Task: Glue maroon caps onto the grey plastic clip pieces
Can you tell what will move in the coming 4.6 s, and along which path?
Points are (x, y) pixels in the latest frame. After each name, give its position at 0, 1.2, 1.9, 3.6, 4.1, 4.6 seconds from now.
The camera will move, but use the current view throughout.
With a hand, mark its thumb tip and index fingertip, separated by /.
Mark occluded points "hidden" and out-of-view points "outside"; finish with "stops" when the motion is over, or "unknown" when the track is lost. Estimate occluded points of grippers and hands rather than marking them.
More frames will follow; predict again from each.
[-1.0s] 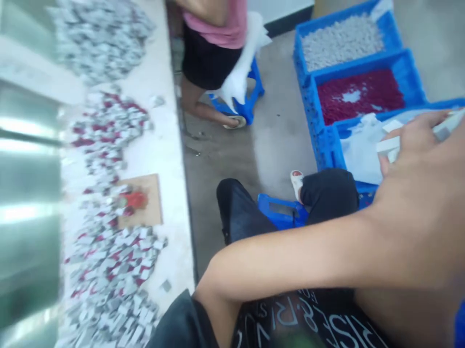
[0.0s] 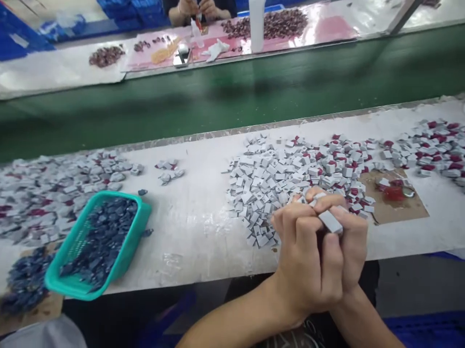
handful of grey clip pieces: (320, 210) (263, 167) (261, 180) hidden hidden hidden
left hand: (323, 237)/(332, 234) (252, 149)/(253, 168) (244, 161)/(255, 162) unknown

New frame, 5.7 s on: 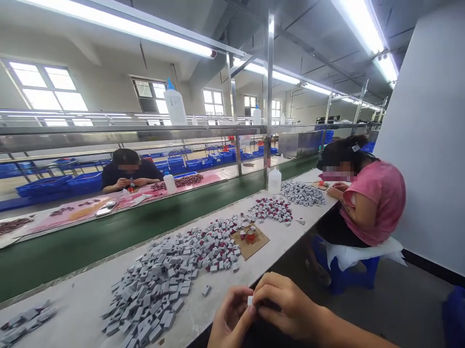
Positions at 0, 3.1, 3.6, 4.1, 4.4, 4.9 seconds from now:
small grey clip piece: (251, 302) hidden hidden (238, 260) (242, 254) (245, 250)
grey clip piece with maroon cap: hidden hidden hidden (252, 220) (261, 227) (269, 233)
right hand: (255, 314)/(251, 314) (264, 198)/(266, 196) (233, 194)/(236, 192) (250, 221)/(253, 223) (260, 226)/(263, 229) (269, 230)/(269, 233)

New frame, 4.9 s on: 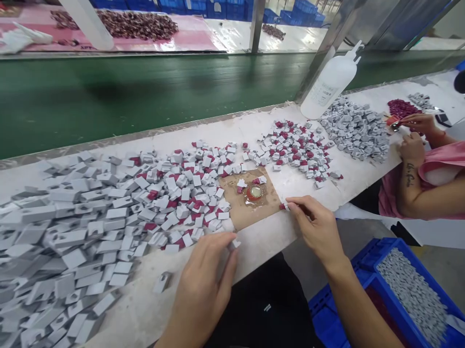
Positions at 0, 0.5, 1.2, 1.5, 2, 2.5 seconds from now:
small grey clip piece: (235, 244) (253, 237) (253, 231) (249, 222) (250, 212) (235, 227)
grey clip piece with maroon cap: (285, 206) (289, 207) (263, 193) (267, 195) (263, 211) (247, 226)
left hand: (232, 249)/(238, 239) (248, 240)/(257, 234) (253, 236)/(257, 226) (252, 226)/(254, 217) (257, 213)/(258, 208) (241, 233)/(246, 224)
right hand: (288, 203)/(283, 203) (293, 209)/(288, 205) (268, 195)/(261, 192) (270, 195)/(268, 191) (266, 211)/(264, 205) (249, 229)/(244, 224)

